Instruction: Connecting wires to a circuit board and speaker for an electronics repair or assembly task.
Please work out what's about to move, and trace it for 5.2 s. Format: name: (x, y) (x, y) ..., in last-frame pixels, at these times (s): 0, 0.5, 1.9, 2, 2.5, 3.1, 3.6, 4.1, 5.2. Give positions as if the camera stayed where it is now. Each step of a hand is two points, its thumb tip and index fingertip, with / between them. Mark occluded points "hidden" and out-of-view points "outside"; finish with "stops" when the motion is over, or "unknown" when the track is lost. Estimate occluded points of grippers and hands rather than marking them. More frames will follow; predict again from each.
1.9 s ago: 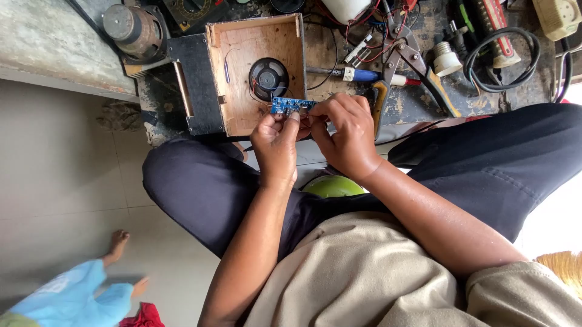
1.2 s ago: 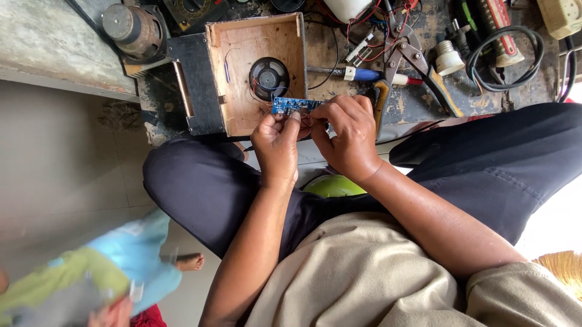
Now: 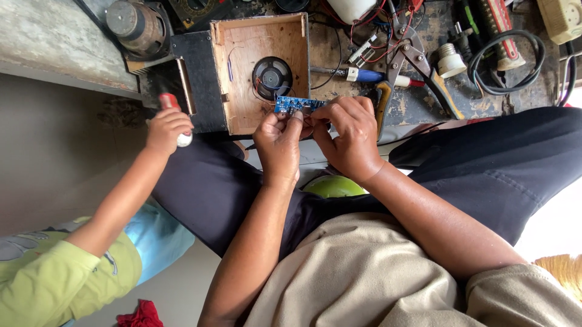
blue circuit board: (299, 105) (296, 104) hidden hidden (295, 100) (294, 94) (293, 97) (294, 100) (283, 110)
red and white screwdriver: (169, 104) (169, 104) (187, 130) (185, 119) outside (455, 19) (431, 56) stops
left hand: (303, 112)/(301, 115) (301, 107)/(299, 112) (302, 119)/(302, 102) (302, 118)/(305, 100) (293, 106)/(293, 106) (295, 101)/(288, 103) (295, 102)/(292, 107) (298, 104)/(296, 107) (281, 116)/(277, 125)
right hand: (319, 116)/(315, 119) (325, 120)/(323, 108) (245, 117)/(222, 108) (245, 105)/(220, 95) (413, 19)/outside (436, 54)/(437, 40) (359, 105)/(355, 98) (312, 117)/(319, 116) (325, 126)/(321, 136)

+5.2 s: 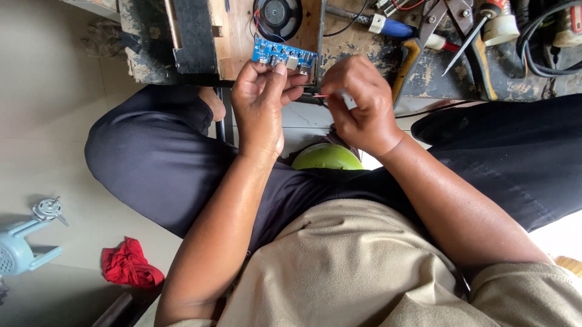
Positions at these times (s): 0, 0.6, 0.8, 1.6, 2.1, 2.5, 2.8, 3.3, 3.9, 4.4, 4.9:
blue circuit board: (285, 56) (293, 61) (296, 61) (302, 56) (308, 51) (311, 50) (312, 50) (309, 54) (293, 46) (280, 21) (277, 16)
blue cylindrical battery with wires: hidden (337, 78) (339, 72) (341, 69) (345, 63) (346, 61) (347, 59) (345, 64) (350, 70) stops
left hand: (281, 64)/(276, 75) (292, 68)/(292, 70) (298, 69)/(295, 71) (302, 65)/(301, 64) (299, 64)/(295, 53) (290, 58)/(296, 49) (290, 59)/(297, 54) (286, 61)/(283, 56) (274, 57)/(265, 32) (264, 47)/(263, 38) (266, 50)/(271, 33)
right hand: (331, 84)/(325, 96) (338, 64)/(339, 55) (324, 72)/(334, 55) (324, 72)/(337, 44) (329, 66)/(342, 43) (333, 63)/(342, 41) (333, 63)/(344, 38) (330, 67)/(342, 46) (351, 54)/(357, 28) outside outside

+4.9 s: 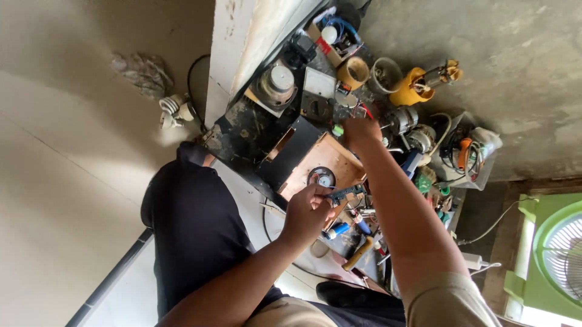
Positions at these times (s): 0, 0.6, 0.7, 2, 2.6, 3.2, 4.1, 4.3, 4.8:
blue circuit board: (344, 193) (344, 197) (343, 198) (333, 191) (337, 197) (335, 195) (332, 203) (334, 205) (333, 209)
green cylindrical battery with wires: (337, 130) (333, 130) (331, 132) (366, 233) (396, 245) hidden hidden hidden hidden
left hand: (329, 202)/(331, 194) (328, 203)/(330, 199) (326, 203)/(329, 200) (326, 206)/(322, 200) (327, 209)/(324, 203) (325, 210)/(327, 202) (323, 221)/(327, 212) stops
right hand: (346, 138)/(343, 131) (347, 137)/(343, 128) (345, 133)/(344, 127) (358, 235)/(357, 226) (411, 235)/(397, 228) (360, 232)/(355, 224) (355, 231)/(353, 226) (353, 231)/(352, 226) (352, 234)/(351, 231)

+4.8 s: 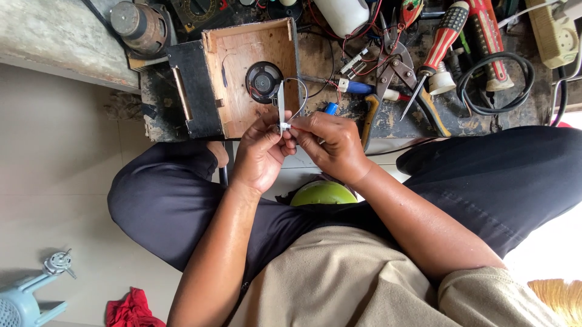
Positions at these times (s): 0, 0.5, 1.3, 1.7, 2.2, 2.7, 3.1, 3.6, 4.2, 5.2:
blue circuit board: (281, 106) (286, 104) (294, 97) (293, 97) (296, 98) (299, 100) (299, 103) (302, 106) (298, 102) (291, 108)
left hand: (282, 128)/(286, 112) (285, 127)/(289, 115) (286, 120)/(295, 116) (287, 121)/(292, 108) (290, 122)/(293, 114) (292, 125)/(293, 120) (293, 128)/(294, 123) (296, 132)/(295, 127) (294, 129)/(292, 114) (296, 134)/(293, 124)
right hand: (294, 126)/(289, 125) (298, 124)/(290, 120) (299, 117)/(298, 113) (296, 116)/(292, 115) (297, 118)/(297, 114) (302, 119)/(296, 123) (301, 120)/(297, 124) (299, 123)/(298, 127) (295, 123)/(296, 122) (296, 125)/(296, 129)

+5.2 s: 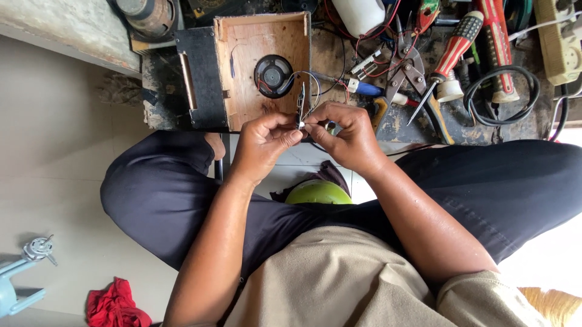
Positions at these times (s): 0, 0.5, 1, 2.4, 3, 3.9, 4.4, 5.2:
blue circuit board: (301, 105) (287, 85) (286, 80) (278, 68) (281, 75) (308, 106) (311, 116) (318, 115)
green cylindrical battery with wires: (330, 126) (314, 110) (314, 110) (307, 108) (314, 116) (349, 133) (341, 152) (331, 141)
left hand: (304, 131)/(301, 122) (287, 113)/(283, 101) (282, 106)/(281, 93) (271, 96)/(271, 84) (299, 106)/(281, 93) (346, 160)/(308, 132) (338, 147)/(336, 141) (327, 136)/(329, 142)
right hand: (306, 123)/(306, 127) (372, 85)/(366, 76) (346, 105)/(350, 90) (310, 117)/(312, 105) (318, 118)/(327, 112) (355, 136)/(364, 130) (347, 153)/(353, 148) (328, 141)/(326, 140)

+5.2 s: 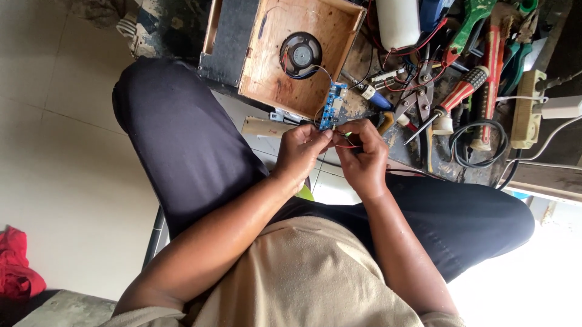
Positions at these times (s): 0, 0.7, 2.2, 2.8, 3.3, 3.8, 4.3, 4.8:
blue circuit board: (332, 106) (333, 111) (323, 124) stops
green cylindrical battery with wires: (346, 134) (342, 136) (360, 136) (357, 133) (359, 137) (359, 138) (357, 134) (356, 134)
left hand: (335, 129)/(333, 136) (332, 135)/(331, 140) (350, 139)/(349, 141) (353, 142)/(347, 141) (357, 143)/(351, 141) (353, 145)/(355, 129) (351, 147)/(358, 129) (349, 142)/(356, 127)
right hand: (337, 135)/(337, 133) (338, 134)/(338, 129) (378, 140)/(375, 143) (367, 139)/(367, 143) (367, 137)/(367, 142) (367, 141)/(367, 145) (359, 142)/(360, 147) (360, 139)/(361, 143)

